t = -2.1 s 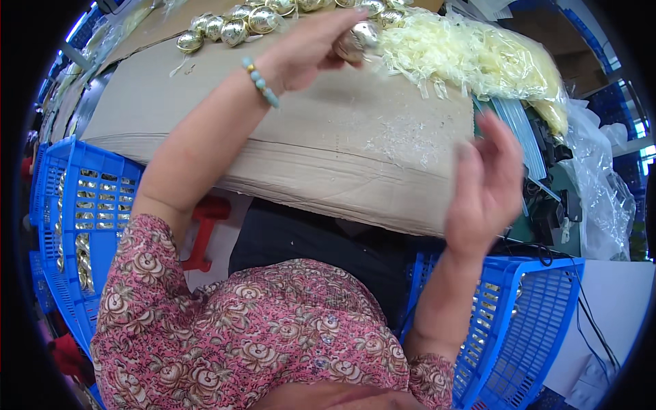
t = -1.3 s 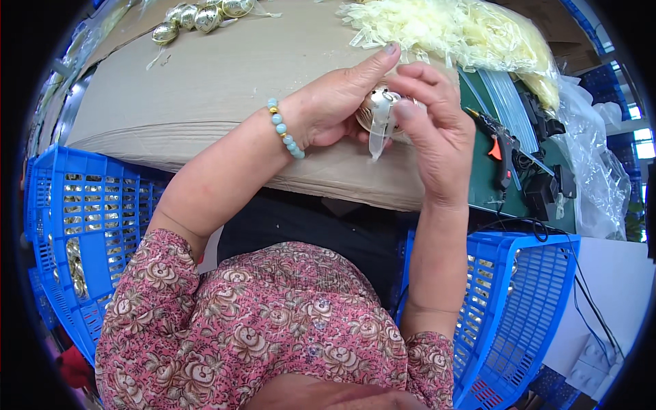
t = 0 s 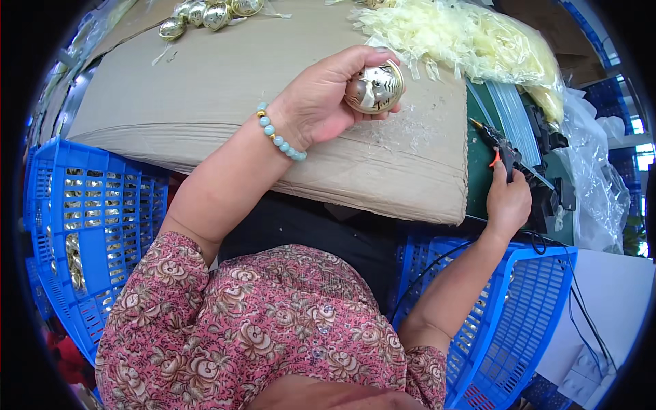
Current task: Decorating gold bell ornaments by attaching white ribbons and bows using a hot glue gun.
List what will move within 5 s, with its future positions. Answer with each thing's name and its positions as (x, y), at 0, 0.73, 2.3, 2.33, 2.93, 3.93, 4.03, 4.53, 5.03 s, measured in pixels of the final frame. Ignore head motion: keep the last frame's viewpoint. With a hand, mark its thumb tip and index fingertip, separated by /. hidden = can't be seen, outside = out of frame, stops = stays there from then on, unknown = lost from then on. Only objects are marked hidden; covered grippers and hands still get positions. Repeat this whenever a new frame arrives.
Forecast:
gold bell ornament: (374, 87) (372, 88) (355, 90) (358, 92) (384, 133) (397, 157) stops
black hot glue gun with orange trigger: (502, 151) (451, 125) (503, 153) stops
sheer white ribbon bow: hidden hidden (424, 104) (425, 106) (421, 149) (425, 148) (427, 146) (393, 206) (406, 161)
left hand: (379, 53)/(397, 65) (376, 54)/(391, 64) (355, 57)/(373, 67) (359, 59)/(377, 69) (386, 92)/(413, 112) (409, 135)/(419, 139) (412, 144)/(419, 143) (413, 128)/(423, 136) (396, 113)/(425, 133)
right hand: (498, 166)/(514, 177) (443, 156)/(453, 127) (439, 122)/(439, 120) (440, 126)/(440, 123) (426, 176)/(428, 168) (448, 167)/(434, 156) (433, 158)/(425, 150) (423, 210)/(420, 200) (419, 165)/(423, 158)

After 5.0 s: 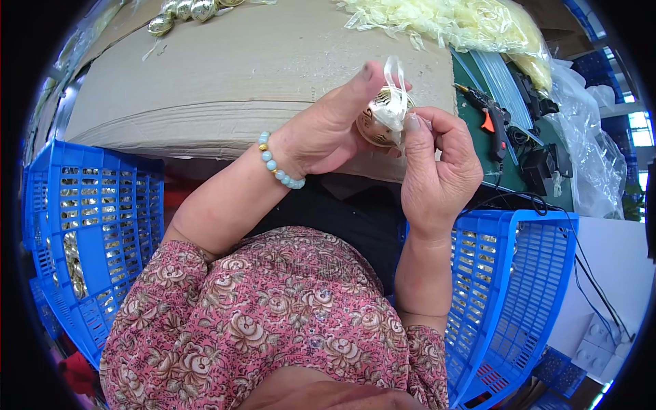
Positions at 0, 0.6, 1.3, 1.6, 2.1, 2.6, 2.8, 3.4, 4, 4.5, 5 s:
gold bell ornament: (384, 118) (384, 114) (385, 102) (465, 128) hidden hidden hidden hidden hidden hidden hidden
gold bell ornament: (231, 1) (231, 1) (231, 1) (231, 1) (278, 8) (348, 31) (352, 44) (382, 76) (378, 87) (380, 92) (355, 58)
sheer white ribbon bow: (395, 119) (402, 115) (397, 97) hidden hidden hidden hidden hidden hidden hidden hidden
left hand: (379, 69)/(412, 93) (389, 92)/(402, 91) (381, 67)/(402, 78) (403, 54)/(414, 60) outside (345, 5)/(363, 11) (344, 14)/(371, 21) (382, 36)/(405, 58) (384, 59)/(411, 69) (408, 76)/(411, 84) (359, 29)/(379, 36)
right hand: (408, 122)/(412, 114) (410, 120)/(416, 118) (419, 106)/(422, 98) (456, 147)/(509, 129) (554, 240)/(554, 237) (374, 61)/(384, 36) (362, 98)/(366, 81) (406, 74)/(408, 58) (422, 57)/(432, 43) (425, 65)/(434, 48) (495, 141)/(505, 143)

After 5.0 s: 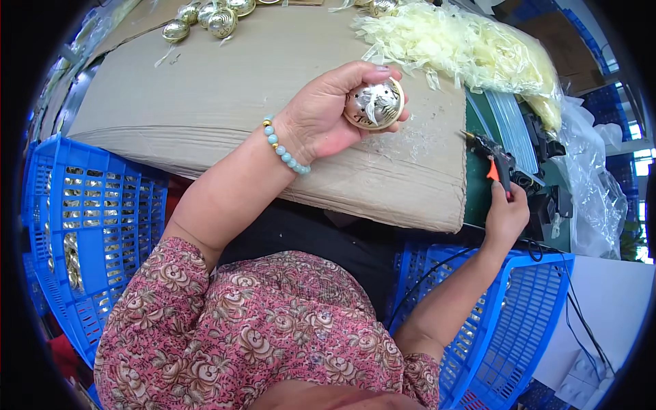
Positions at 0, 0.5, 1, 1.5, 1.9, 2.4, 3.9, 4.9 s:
gold bell ornament: (373, 102) (369, 95) (366, 99) (366, 97) (366, 97) (374, 117) (398, 145) (401, 157)
black hot glue gun with orange trigger: (498, 159) (471, 145) (447, 139) (487, 145) (492, 163) stops
sheer white ribbon bow: hidden hidden hidden (431, 75) (431, 77) (445, 131) (409, 166) (436, 158)
left hand: (379, 71)/(398, 78) (373, 64)/(384, 73) (370, 70)/(384, 74) (368, 70)/(378, 79) (368, 80)/(380, 84) (379, 100)/(400, 97) (417, 109)/(419, 110) (413, 123)/(413, 117)
right hand: (499, 185)/(508, 187) (465, 177)/(460, 149) (439, 170)/(435, 150) (490, 164)/(481, 159) (440, 93)/(445, 92) (458, 140)/(454, 142) (414, 155)/(417, 143) (426, 151)/(434, 146)

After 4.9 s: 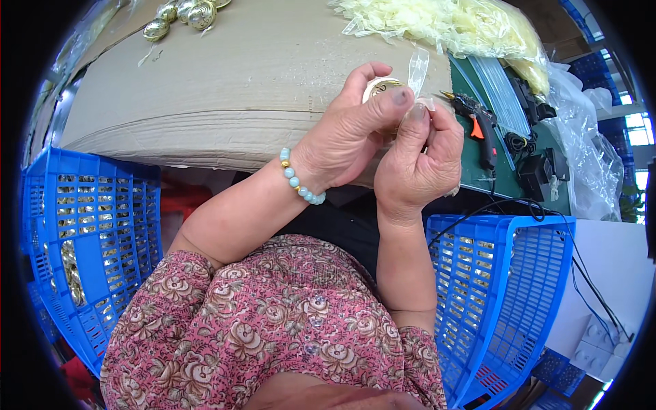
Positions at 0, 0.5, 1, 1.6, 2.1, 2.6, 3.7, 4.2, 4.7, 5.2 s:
gold bell ornament: (385, 100) (376, 106) (360, 105) (437, 136) hidden hidden hidden hidden hidden hidden
gold bell ornament: (202, 13) (202, 13) (202, 13) (202, 13) (212, 10) (345, 51) (376, 120) (394, 128) (357, 73) (346, 62)
black hot glue gun with orange trigger: (481, 120) (481, 120) (481, 120) (481, 120) (481, 120) (481, 120) (481, 120) (481, 120) (480, 119) (467, 100)
sheer white ribbon bow: (422, 105) (400, 110) (371, 99) hidden hidden hidden hidden hidden hidden hidden
left hand: (397, 80)/(397, 79) (374, 86)/(380, 76) (350, 71)/(367, 73) (401, 74)/(434, 98) (215, 9)/(208, 5) (331, 29)/(359, 24) (394, 101)/(404, 102) (425, 112)/(424, 115) (367, 40)/(375, 53) (339, 33)/(348, 41)
right hand: (414, 110)/(421, 104) (403, 115)/(408, 108) (381, 102)/(389, 97) (423, 150)/(483, 119) (551, 259)/(547, 249) (384, 58)/(382, 50) (430, 103)/(439, 97) (439, 90)/(450, 90) (483, 139)/(493, 146) (478, 132)/(460, 123)

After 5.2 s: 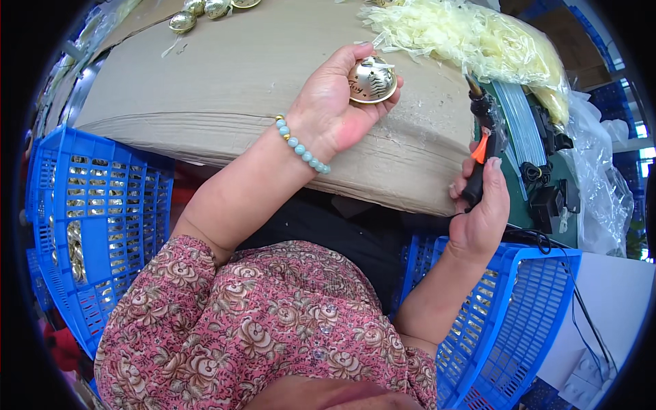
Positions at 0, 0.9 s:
black hot glue gun with orange trigger: (487, 128) (450, 118)
right hand: (495, 162)/(478, 151) (446, 149)/(451, 125)

